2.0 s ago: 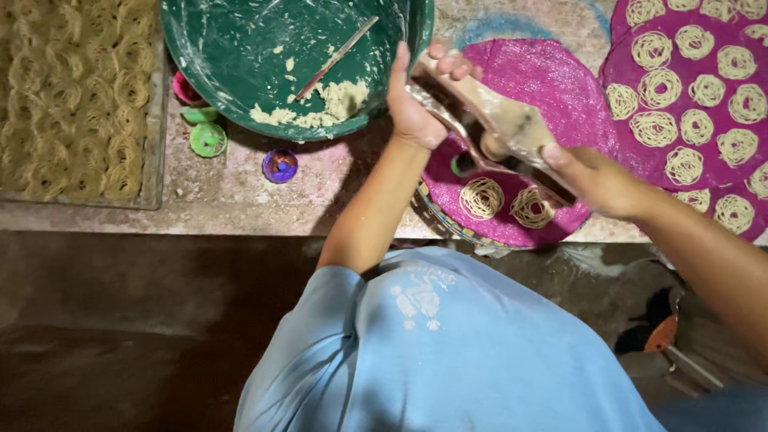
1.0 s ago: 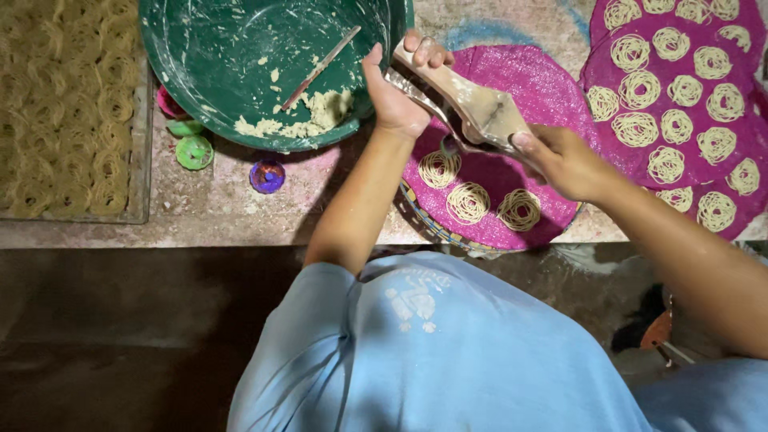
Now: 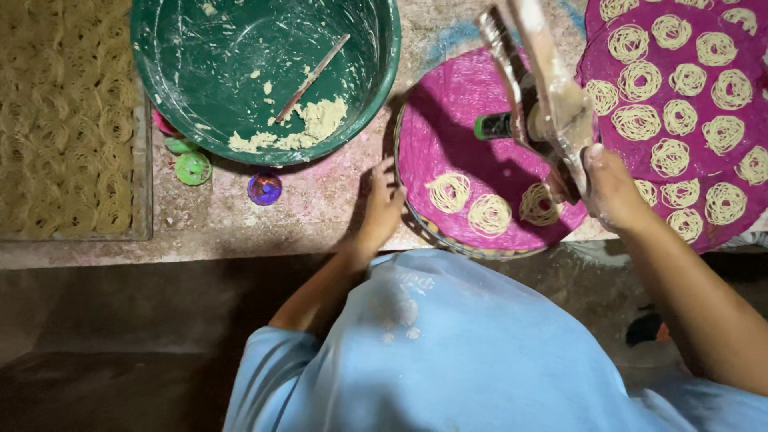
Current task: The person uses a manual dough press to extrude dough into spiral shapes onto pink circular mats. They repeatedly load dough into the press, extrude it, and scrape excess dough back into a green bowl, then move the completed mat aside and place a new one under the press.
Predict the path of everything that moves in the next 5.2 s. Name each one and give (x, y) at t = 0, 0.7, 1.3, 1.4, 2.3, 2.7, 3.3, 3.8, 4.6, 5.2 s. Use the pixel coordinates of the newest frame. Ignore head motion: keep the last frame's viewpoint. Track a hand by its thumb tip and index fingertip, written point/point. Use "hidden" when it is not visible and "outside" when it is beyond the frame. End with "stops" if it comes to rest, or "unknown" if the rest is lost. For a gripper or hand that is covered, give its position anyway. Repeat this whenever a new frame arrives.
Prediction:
wooden dough press: (554, 110) (451, 117) (450, 121) (461, 119) (519, 60) (550, 111) (496, 179) (498, 266) (314, 111) (188, 97)
left hand: (403, 188)/(390, 156) (363, 55)/(377, 72) (369, 55)/(376, 74) (378, 52)/(385, 72) (413, 156)/(418, 127) (422, 166)/(429, 141) (468, 231)/(483, 205) (459, 252)/(488, 238) (327, 165)/(330, 145) (216, 132)/(209, 120)
right hand: (596, 147)/(556, 170) (496, 130)/(505, 162) (491, 127)/(504, 158) (503, 122)/(514, 149) (554, 96)/(535, 122) (581, 141)/(537, 145) (539, 221)/(541, 187) (580, 290)/(564, 278) (456, 98)/(457, 61) (312, 61)/(318, 56)

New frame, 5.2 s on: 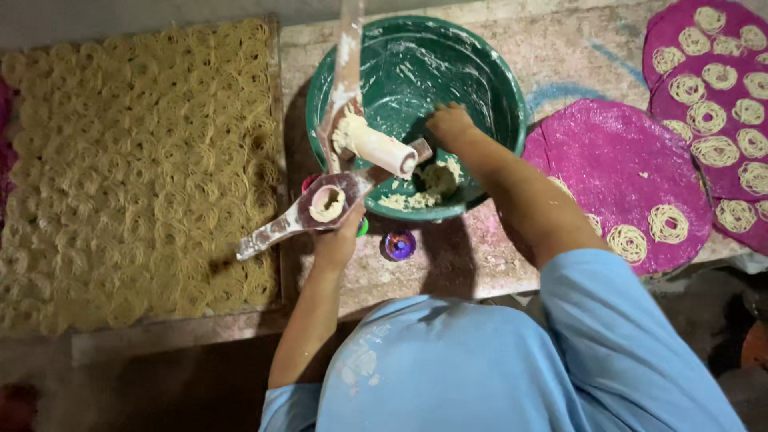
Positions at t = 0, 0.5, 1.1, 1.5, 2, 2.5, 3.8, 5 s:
wooden dough press: (338, 174) (374, 170) (381, 169) (333, 113) (414, 144) (407, 135) (401, 113) (384, 83)
thin wooden spatula: hidden hidden hidden (440, 162) (438, 151) (435, 136) stops
left hand: (362, 201)/(354, 191) (391, 172)/(382, 159) (401, 171)/(391, 156) (356, 129)/(342, 110) (418, 169)/(414, 144) (409, 161)/(408, 124) (410, 135)/(407, 118) (395, 93)/(347, 31)
right hand: (428, 134)/(429, 129) (495, 176)/(493, 179) (438, 209)/(435, 203) (470, 171)/(462, 165) (449, 158)/(440, 148) (479, 144)/(456, 137) (488, 143)/(476, 132) (446, 154)/(438, 126)

